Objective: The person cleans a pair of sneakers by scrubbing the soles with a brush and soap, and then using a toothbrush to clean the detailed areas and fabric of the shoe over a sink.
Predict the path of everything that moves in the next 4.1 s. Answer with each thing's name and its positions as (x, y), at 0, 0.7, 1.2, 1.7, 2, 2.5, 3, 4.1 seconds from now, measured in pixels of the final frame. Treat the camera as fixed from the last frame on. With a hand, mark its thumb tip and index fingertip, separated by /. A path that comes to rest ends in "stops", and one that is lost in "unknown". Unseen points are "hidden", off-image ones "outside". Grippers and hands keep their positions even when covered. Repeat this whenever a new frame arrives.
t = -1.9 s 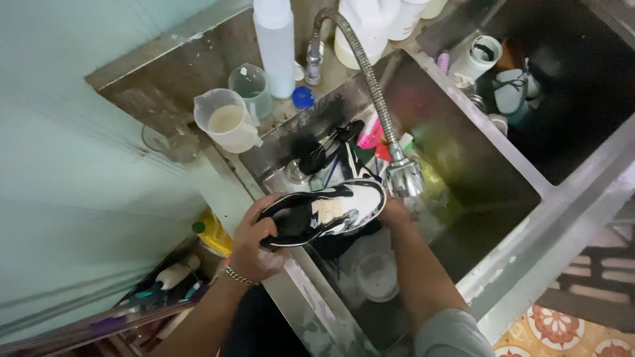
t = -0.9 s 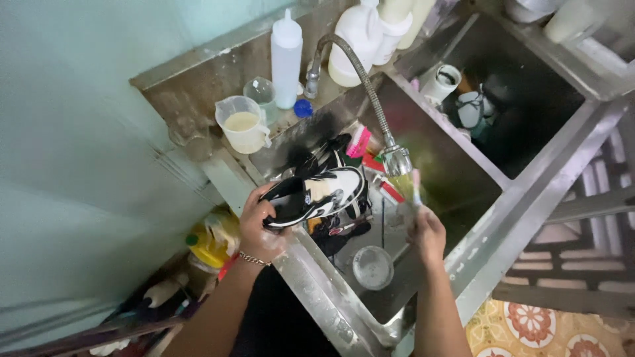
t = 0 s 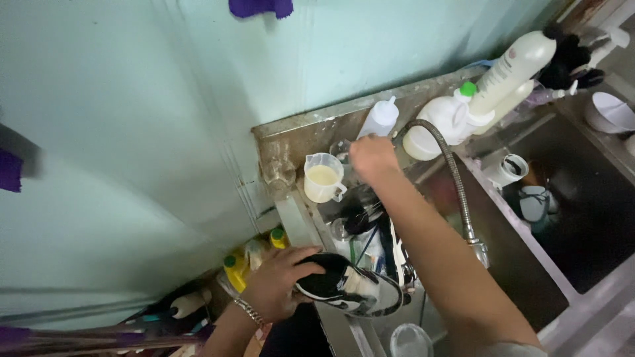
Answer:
black and white sneaker: (347, 286) (350, 287) (378, 348) outside outside outside outside outside
pink-headed toothbrush: (347, 151) (363, 154) (450, 340) outside outside outside outside outside
left hand: (312, 301)/(323, 273) (314, 292)/(311, 296) outside/(351, 356) outside outside outside outside outside
right hand: (365, 160)/(361, 160) (371, 152)/(369, 154) outside outside outside outside outside outside

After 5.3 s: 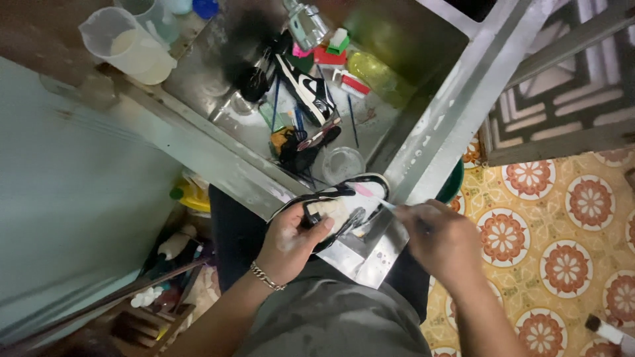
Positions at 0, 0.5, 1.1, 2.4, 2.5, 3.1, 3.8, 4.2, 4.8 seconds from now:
pink-headed toothbrush: (390, 206) (394, 215) (387, 198) (386, 215) (393, 209) (405, 209) (387, 220) (390, 219) (400, 214)
left hand: (334, 218)/(332, 208) (333, 222)/(326, 200) (334, 227)/(328, 197) (346, 239)/(332, 197) (345, 239)/(332, 198) (345, 239)/(332, 200) (346, 234)/(334, 200) stops
right hand: (394, 213)/(401, 220) (402, 224)/(405, 226) (395, 199)/(405, 205) (401, 219)/(404, 219) (407, 216)/(412, 215) (408, 220)/(419, 232) (401, 225)/(403, 239) (394, 229)/(395, 235) (400, 226)/(404, 236)

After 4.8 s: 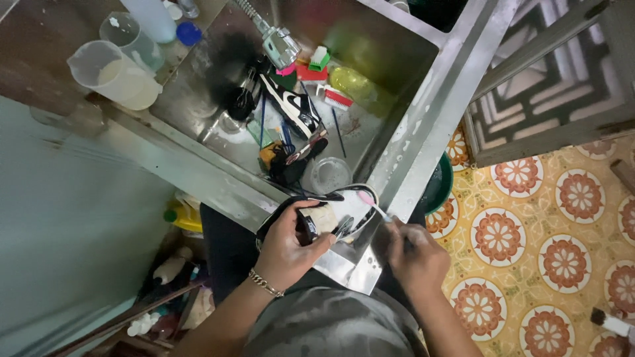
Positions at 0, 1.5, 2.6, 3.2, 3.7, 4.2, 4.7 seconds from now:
black and white sneaker: (322, 216) (327, 211) (314, 205) (313, 203) (323, 207) (322, 207) (317, 208)
pink-headed toothbrush: (385, 216) (353, 226) (352, 210) (358, 210) (350, 221) (327, 241) (337, 220)
left hand: (331, 236)/(319, 207) (311, 197)/(308, 196) (295, 182)/(304, 179) (295, 180)/(301, 179) (301, 189)/(302, 189) (293, 179)/(305, 194) (266, 174)/(291, 200)
right hand: (386, 227)/(391, 238) (366, 234)/(368, 242) (361, 222)/(363, 231) (366, 222)/(363, 230) (356, 228)/(358, 236) (342, 245)/(342, 247) (350, 231)/(359, 244)

